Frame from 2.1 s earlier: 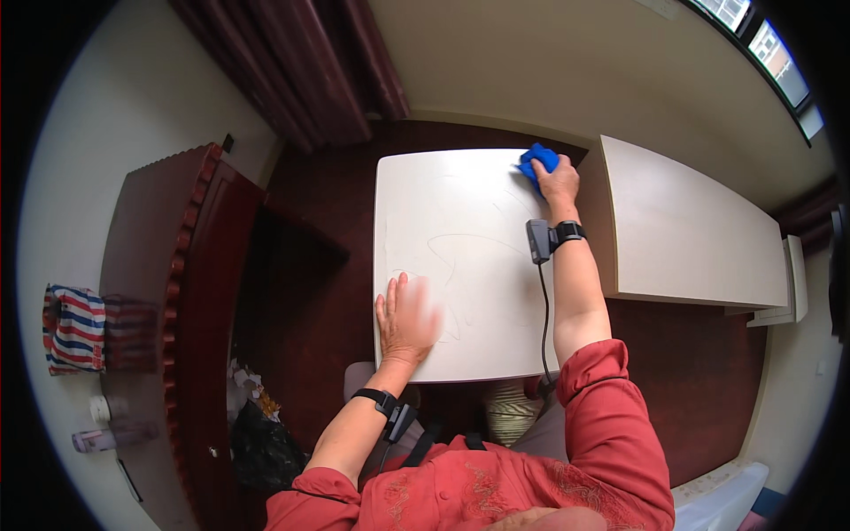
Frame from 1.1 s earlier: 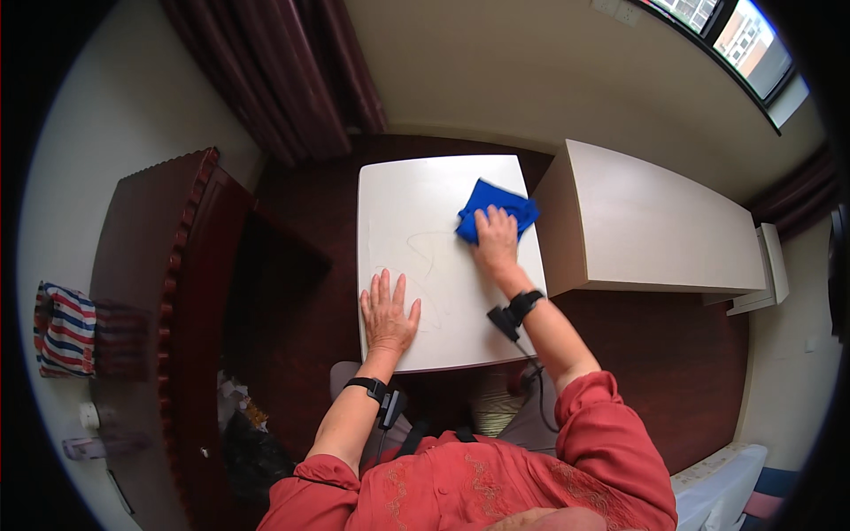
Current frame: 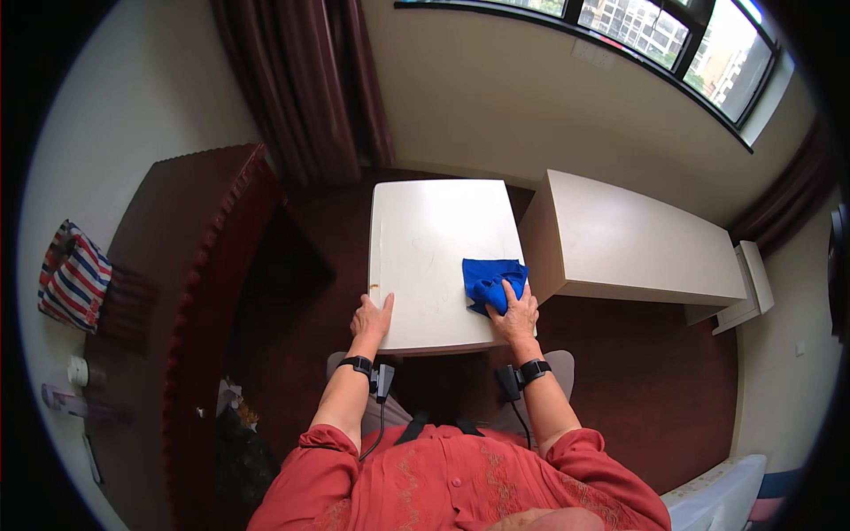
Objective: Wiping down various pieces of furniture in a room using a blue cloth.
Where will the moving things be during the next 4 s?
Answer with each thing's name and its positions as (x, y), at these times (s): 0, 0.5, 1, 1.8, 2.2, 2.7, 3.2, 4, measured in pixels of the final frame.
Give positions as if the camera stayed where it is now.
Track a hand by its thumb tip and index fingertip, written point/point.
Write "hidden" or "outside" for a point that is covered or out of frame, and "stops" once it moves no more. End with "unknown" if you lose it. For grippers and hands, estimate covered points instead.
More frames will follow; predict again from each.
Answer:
blue cloth: (493, 283) (498, 309) (409, 306) (387, 346) (359, 353) (352, 284) hidden hidden
left hand: (393, 296)/(367, 302) (391, 338)/(364, 341) (398, 313)/(384, 291) (377, 332)/(361, 327) (347, 335)/(368, 342) (348, 267)/(362, 274) (358, 263)/(375, 269) (378, 334)/(392, 338)
right hand: (490, 309)/(505, 281) (497, 337)/(511, 309) (414, 322)/(417, 301) (423, 320)/(424, 297) (418, 318)/(419, 295) (406, 301)/(405, 278) stops

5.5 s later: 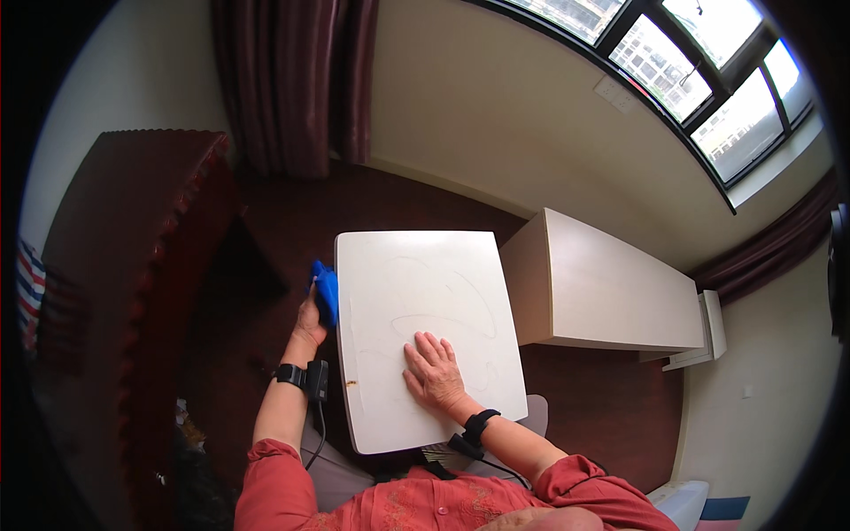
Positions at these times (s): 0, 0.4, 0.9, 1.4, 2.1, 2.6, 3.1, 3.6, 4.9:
blue cloth: (325, 292) (333, 359) (353, 454) (376, 499) (348, 470) (329, 436) (392, 490) (492, 452) (473, 434)
small white-topped cabinet: (426, 333) (426, 333) (426, 333) (426, 333) (418, 321) (417, 309) stops
left hand: (313, 278)/(334, 278) (327, 347)/(338, 341) (354, 442)/(355, 434) (374, 481)/(380, 478) (351, 452)/(347, 445) (329, 418)/(327, 416) (380, 473)/(387, 465) (452, 436)/(448, 416) (408, 443)/(393, 409)
right hand: (409, 373)/(410, 345) (416, 384)/(417, 356) (423, 402)/(426, 375) (432, 411)/(436, 386) (468, 408)/(476, 380) (473, 400)/(484, 376) (476, 434)/(488, 409) (495, 459)/(512, 435) (474, 449)/(483, 432)

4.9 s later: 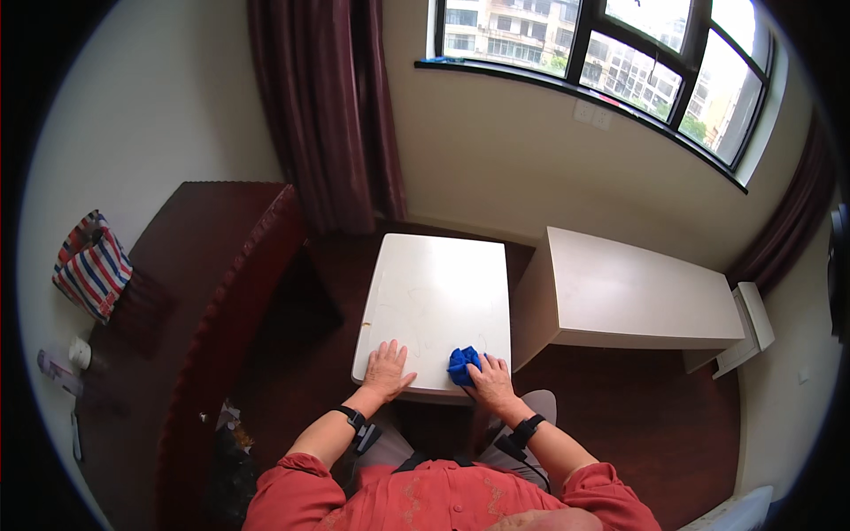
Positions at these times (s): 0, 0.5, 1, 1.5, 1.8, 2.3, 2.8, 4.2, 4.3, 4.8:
blue cloth: (464, 365) (471, 270) (470, 244) (420, 207) (395, 204) (473, 218) (422, 211) (486, 229) (485, 234) (457, 212)
left hand: (413, 372)/(403, 344) (399, 274)/(387, 252) (405, 243)/(384, 234) (404, 237)/(386, 224) (404, 239)/(387, 221) (404, 231)/(388, 217) (409, 230)/(393, 218) (405, 235)/(389, 222) (405, 235)/(388, 222) (411, 237)/(395, 225)
right hand: (466, 382)/(471, 363) (474, 285)/(476, 273) (475, 259)/(475, 241) (419, 206)/(423, 205) (395, 204)/(399, 206) (458, 209)/(471, 222) (418, 203)/(421, 215) (484, 241)/(483, 232) (484, 246)/(482, 238) (456, 225)/(451, 210)

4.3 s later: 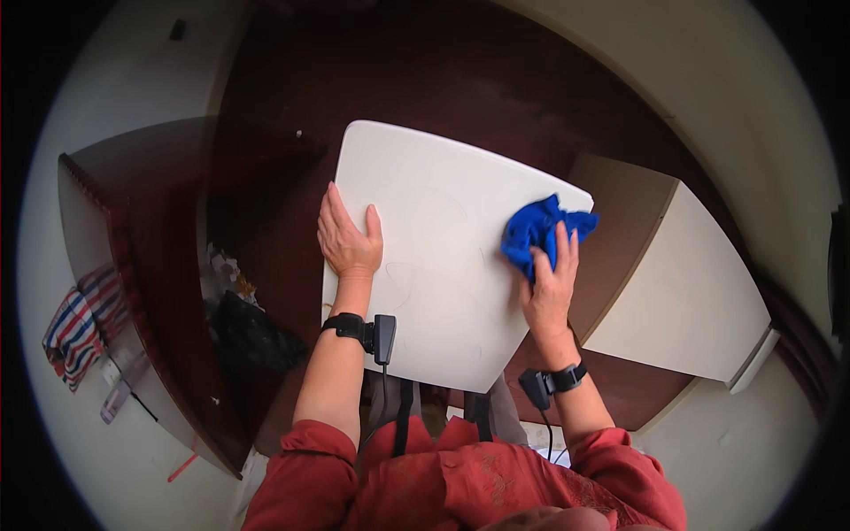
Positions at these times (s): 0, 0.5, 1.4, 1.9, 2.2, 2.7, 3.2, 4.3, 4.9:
blue cloth: (543, 234) (497, 174) (546, 299) (613, 360) (650, 342) (688, 300) (689, 307) (687, 304) (684, 310)
left hand: (370, 208)/(328, 185) (384, 211)/(343, 191) (457, 270)/(435, 237) (582, 309)/(579, 280) (588, 303)/(593, 278) (594, 299)/(602, 276) (596, 300)/(602, 277) (589, 302)/(595, 276) (588, 309)/(597, 289)
right hand: (530, 270)/(534, 252) (487, 204)/(481, 173) (529, 322)/(531, 298) (604, 376)/(619, 363) (628, 354)/(649, 339) (671, 310)/(688, 300) (672, 315)/(689, 306) (669, 313)/(689, 303) (665, 320)/(684, 309)

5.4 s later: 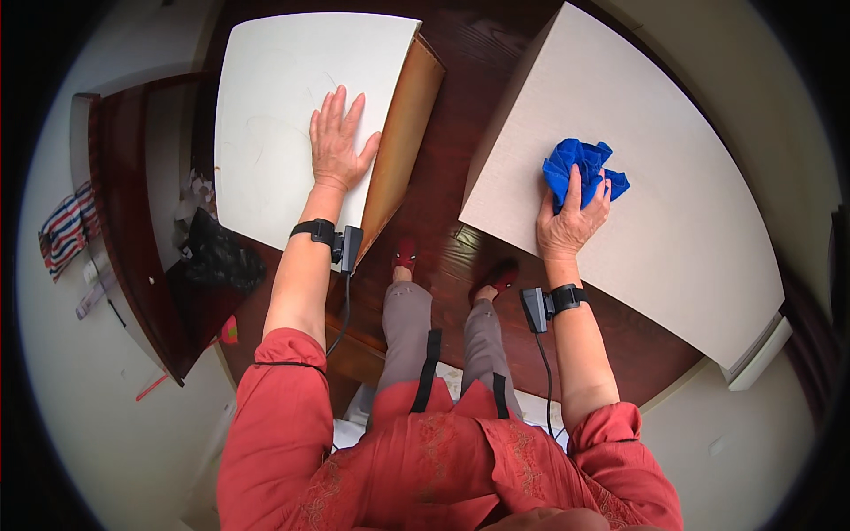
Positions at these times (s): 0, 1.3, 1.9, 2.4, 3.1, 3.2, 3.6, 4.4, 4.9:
blue cloth: (580, 173) (567, 185) (603, 267) (628, 257) (635, 251) (639, 251) (650, 252) (597, 254) (583, 221)
wooden stool: (356, 356) (356, 356) (356, 356) (419, 336) (504, 314) (528, 321) (532, 331) stops
right hand: (549, 190)/(574, 163) (538, 199)/(558, 176) (592, 295)/(592, 278) (619, 278)/(619, 264) (629, 273)/(628, 260) (636, 273)/(634, 259) (650, 278)/(649, 265) (588, 280)/(575, 271) (620, 269)/(636, 222)

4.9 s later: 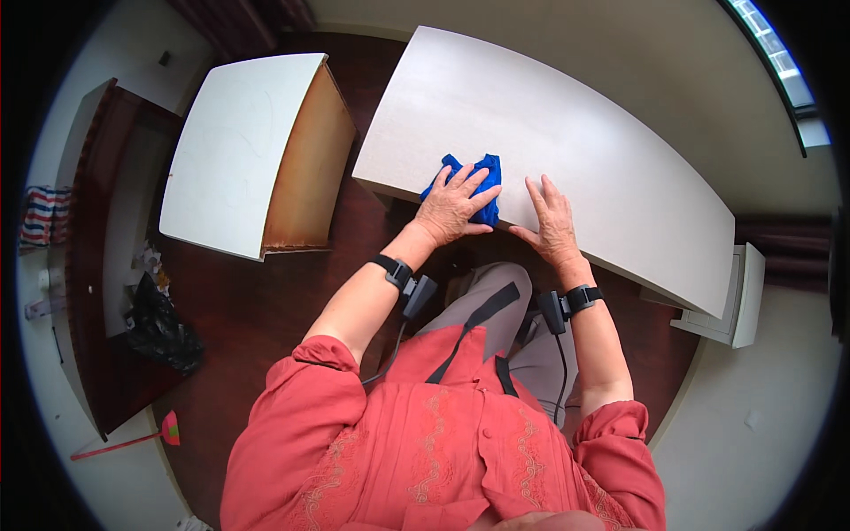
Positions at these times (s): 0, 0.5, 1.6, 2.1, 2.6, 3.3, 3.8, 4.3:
blue cloth: (470, 187) (479, 186) (396, 187) (391, 198) (385, 196) (522, 236) (523, 226) (608, 273)
left hand: (485, 227)/(499, 185) (482, 221)/(509, 189) (383, 177)/(383, 169) (407, 195)/(390, 175) (373, 178)/(386, 173) (504, 219)/(525, 223) (523, 217)/(519, 221) (559, 206)/(575, 182)
right hand: (513, 228)/(527, 181) (531, 237)/(540, 198) unknown

